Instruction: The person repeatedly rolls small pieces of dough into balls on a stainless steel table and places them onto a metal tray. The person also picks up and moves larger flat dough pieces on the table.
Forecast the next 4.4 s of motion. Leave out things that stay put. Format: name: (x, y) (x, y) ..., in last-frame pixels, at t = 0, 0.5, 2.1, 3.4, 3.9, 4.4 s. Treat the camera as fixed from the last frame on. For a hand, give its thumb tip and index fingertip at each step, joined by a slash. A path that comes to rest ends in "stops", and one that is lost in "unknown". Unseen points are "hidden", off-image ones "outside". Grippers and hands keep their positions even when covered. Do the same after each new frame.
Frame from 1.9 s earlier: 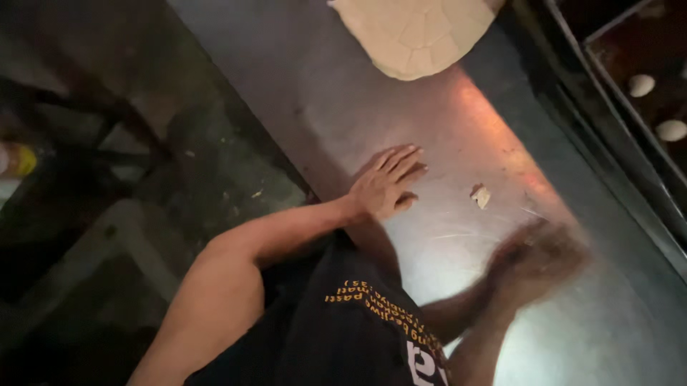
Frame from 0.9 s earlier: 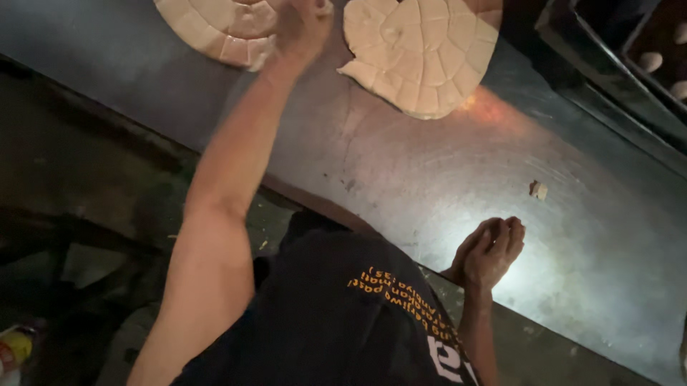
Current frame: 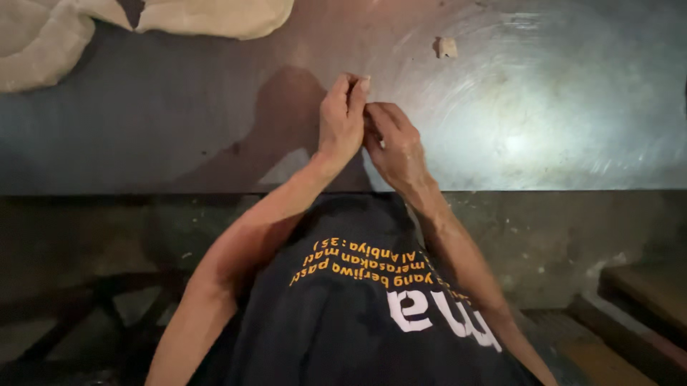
left hand: (364, 82)/(362, 86) (232, 131)/(223, 111) (212, 96)/(201, 82) (242, 109)/(214, 64) (107, 11)/outside (33, 17)/(7, 6)
right hand: (369, 133)/(368, 108) (324, 177)/(327, 171) (264, 83)/(261, 72) unknown

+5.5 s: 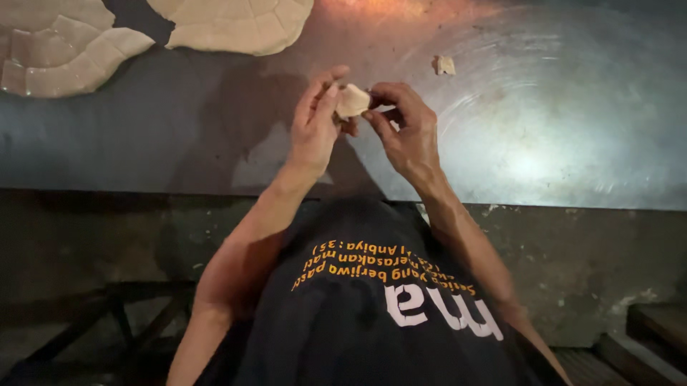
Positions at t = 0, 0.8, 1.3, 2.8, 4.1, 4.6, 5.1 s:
small dough piece: (351, 101) (362, 170) (368, 208) hidden hidden hidden hidden
left hand: (334, 89)/(344, 76) (370, 80)/(369, 83) (342, 121)/(330, 108) (300, 131)/(300, 117) (403, 100)/(384, 53) (345, 149)/(323, 121) (369, 134)/(344, 103)
right hand: (364, 115)/(372, 89) (377, 131)/(375, 107) (383, 215)/(379, 207) (407, 101)/(403, 97) outside unknown

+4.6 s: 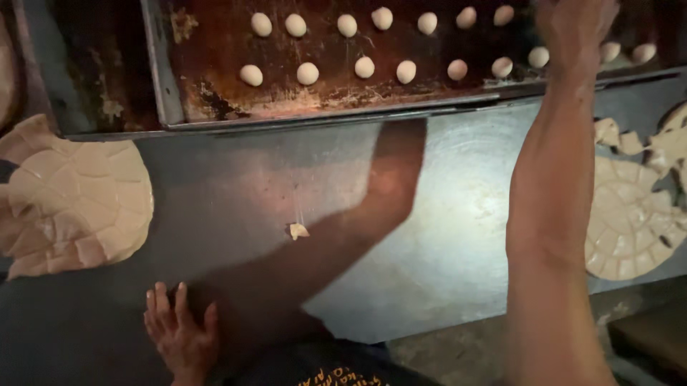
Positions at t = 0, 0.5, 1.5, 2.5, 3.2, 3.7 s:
left hand: (211, 303)/(180, 285) (228, 287)/(192, 269) (88, 246)/(82, 236) (224, 239)/(234, 226) (227, 256)/(226, 239) (239, 252)/(241, 240)

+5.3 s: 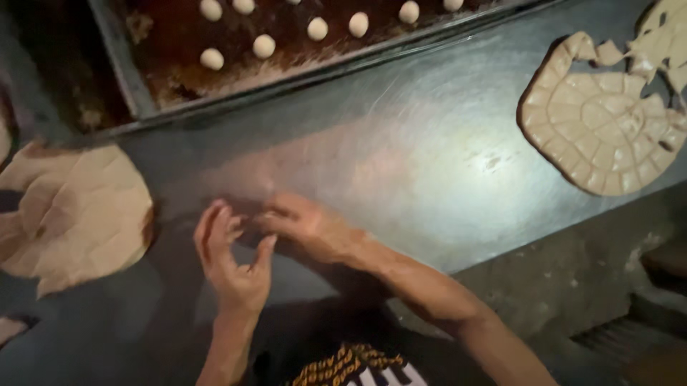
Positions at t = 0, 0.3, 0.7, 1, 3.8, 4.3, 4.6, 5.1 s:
small dough piece: hidden hidden hidden hidden hidden (210, 265) (215, 272) (168, 297)
triangular dough piece: hidden hidden hidden hidden hidden (232, 250) (231, 257) (225, 220)
left hand: (265, 239)/(227, 215) (250, 261)/(214, 238) (253, 274)/(222, 253) (267, 259)/(234, 237) unknown

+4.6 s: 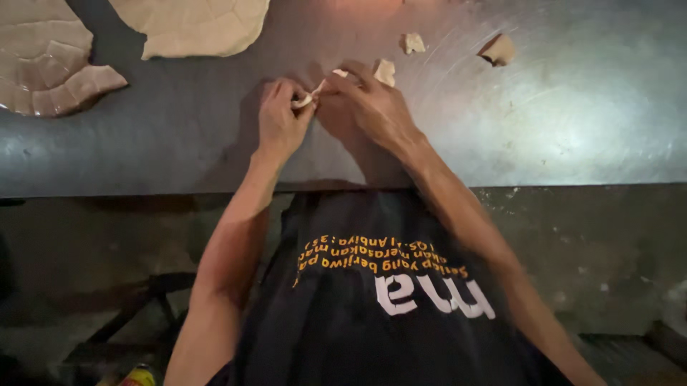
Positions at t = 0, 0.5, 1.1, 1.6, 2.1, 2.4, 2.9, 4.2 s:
small dough piece: (304, 101) (258, 101) hidden hidden hidden hidden hidden hidden
triangular dough piece: (339, 74) (349, 33) stops
left hand: (314, 102)/(299, 93) (243, 89)/(244, 87) (304, 64)/(303, 64) (284, 123)/(276, 113) (339, 72)/(340, 64) (322, 87)/(315, 81) (306, 135)/(308, 123) (292, 113)/(285, 105)
right hand: (351, 100)/(341, 84) (283, 102)/(267, 60) (314, 111)/(307, 93) (432, 89)/(437, 85) (362, 98)/(359, 90) (330, 163)/(333, 162) (334, 134)/(335, 132) (321, 112)/(313, 106)

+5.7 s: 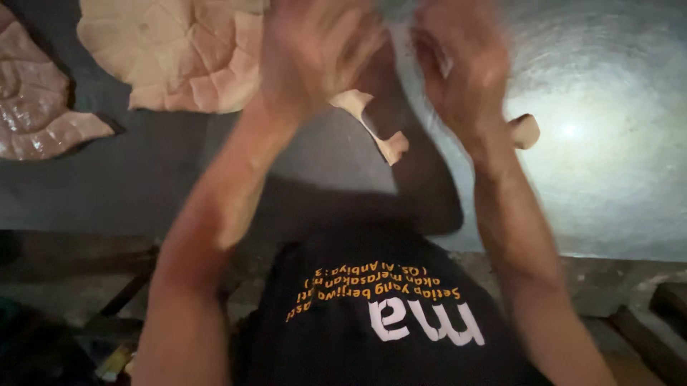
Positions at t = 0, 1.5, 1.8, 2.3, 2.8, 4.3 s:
triangular dough piece: (352, 102) (312, 215) hidden hidden hidden hidden

